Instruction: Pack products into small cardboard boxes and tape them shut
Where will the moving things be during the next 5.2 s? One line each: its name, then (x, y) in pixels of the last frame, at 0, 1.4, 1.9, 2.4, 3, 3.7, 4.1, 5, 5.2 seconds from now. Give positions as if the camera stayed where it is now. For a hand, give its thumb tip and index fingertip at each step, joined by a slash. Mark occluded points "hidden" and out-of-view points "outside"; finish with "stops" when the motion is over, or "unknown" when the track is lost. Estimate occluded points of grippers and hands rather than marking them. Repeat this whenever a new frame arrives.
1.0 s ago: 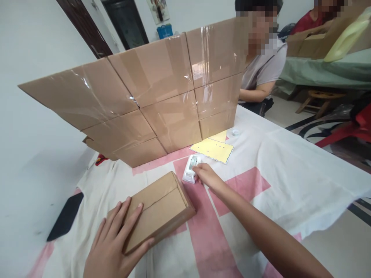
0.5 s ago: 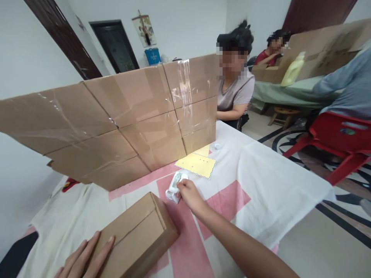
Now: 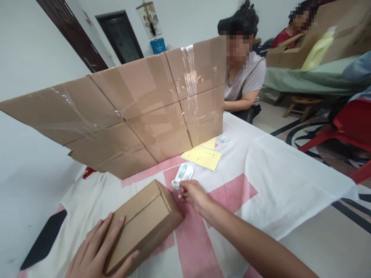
small cardboard box: (142, 224) hidden hidden hidden (141, 224) (139, 223) (138, 222) (134, 225) (132, 229)
right hand: (179, 185)/(182, 188) (176, 187)/(178, 173) (178, 188)/(180, 169) (188, 182)/(190, 172) (180, 184)/(187, 178) (184, 183)/(192, 174) (196, 170)/(199, 170) (188, 175)/(191, 176) (185, 175)/(189, 175)

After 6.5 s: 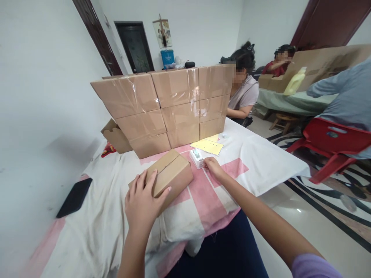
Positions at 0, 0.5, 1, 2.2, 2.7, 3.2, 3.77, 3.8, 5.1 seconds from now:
small cardboard box: (167, 177) (170, 172) (168, 167) (169, 204) (158, 243) (159, 187) (171, 171) (172, 171) (186, 173)
left hand: (164, 185)/(155, 171) (166, 183)/(156, 171) (166, 183)/(157, 171) (172, 198)/(164, 177) (170, 192)/(169, 181) (157, 192)/(161, 189) (172, 170)/(172, 172) (173, 170)/(173, 172) (181, 170)/(179, 171)
right hand: (199, 160)/(200, 161) (206, 165)/(209, 168) (202, 161)/(208, 162) (182, 180)/(196, 173) (183, 195)/(191, 199) (186, 169)/(180, 158) (186, 167)/(176, 161) (186, 167)/(176, 161) (189, 169)/(180, 171)

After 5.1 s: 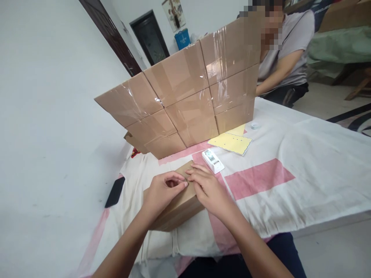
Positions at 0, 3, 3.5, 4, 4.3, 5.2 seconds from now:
small cardboard box: (177, 201) (278, 111) (268, 102) (271, 101) stops
right hand: (197, 181)/(185, 184) (282, 110)/(289, 105) (265, 95)/(268, 90) (162, 154)/(161, 157) (143, 157)/(141, 149) (140, 153)/(146, 143)

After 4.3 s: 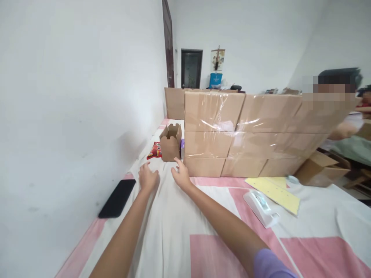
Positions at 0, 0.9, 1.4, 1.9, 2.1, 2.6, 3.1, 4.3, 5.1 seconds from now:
small cardboard box: (170, 143) (168, 143) (195, 172) hidden outside outside (336, 275) (297, 265) (294, 266)
red snack packet: (155, 151) hidden hidden hidden (171, 201) (282, 260) (283, 267) hidden hidden
right hand: (173, 168)/(173, 158) (165, 160)/(173, 152) unknown

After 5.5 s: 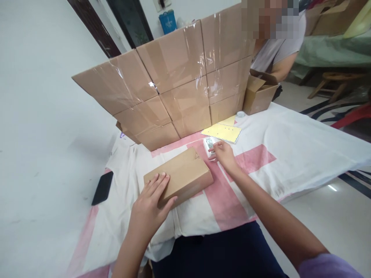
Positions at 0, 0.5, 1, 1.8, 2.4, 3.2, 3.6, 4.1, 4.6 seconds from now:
small cardboard box: (179, 179) (178, 179) (177, 180) (179, 176) (179, 175) (158, 195) (157, 189) (172, 178) (173, 176)
left hand: (173, 195)/(170, 175) (173, 195)/(170, 175) (173, 195)/(169, 175) (172, 194)/(169, 175) (173, 195)/(170, 175) (174, 202)/(173, 201) (153, 188)/(156, 193) (178, 163)/(179, 168) (182, 164)/(177, 151)
right hand: (214, 145)/(214, 147) (211, 147)/(213, 146) (218, 153)/(218, 157) (224, 156)/(224, 162) (218, 159)/(218, 163) (178, 207)/(178, 213) (182, 165)/(174, 159) (187, 161)/(179, 152) (187, 160)/(180, 151)

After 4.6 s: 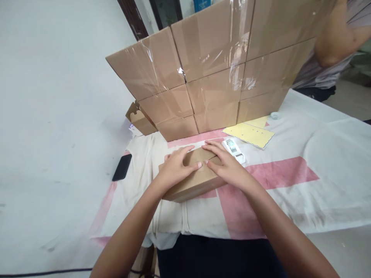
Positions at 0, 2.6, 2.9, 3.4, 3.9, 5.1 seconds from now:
small cardboard box: (192, 176) outside (357, 140) (314, 89) (306, 91) (306, 91)
small cardboard box: (141, 119) (141, 119) (141, 119) (141, 119) (141, 119) (189, 181)
purple and white packet: (134, 130) (134, 130) (134, 130) (134, 130) (134, 130) (180, 149)
right hand: (207, 160)/(200, 148) outside (355, 148)/outside (277, 92)/(289, 80) (147, 143)/(144, 132) (175, 239)/(166, 228)

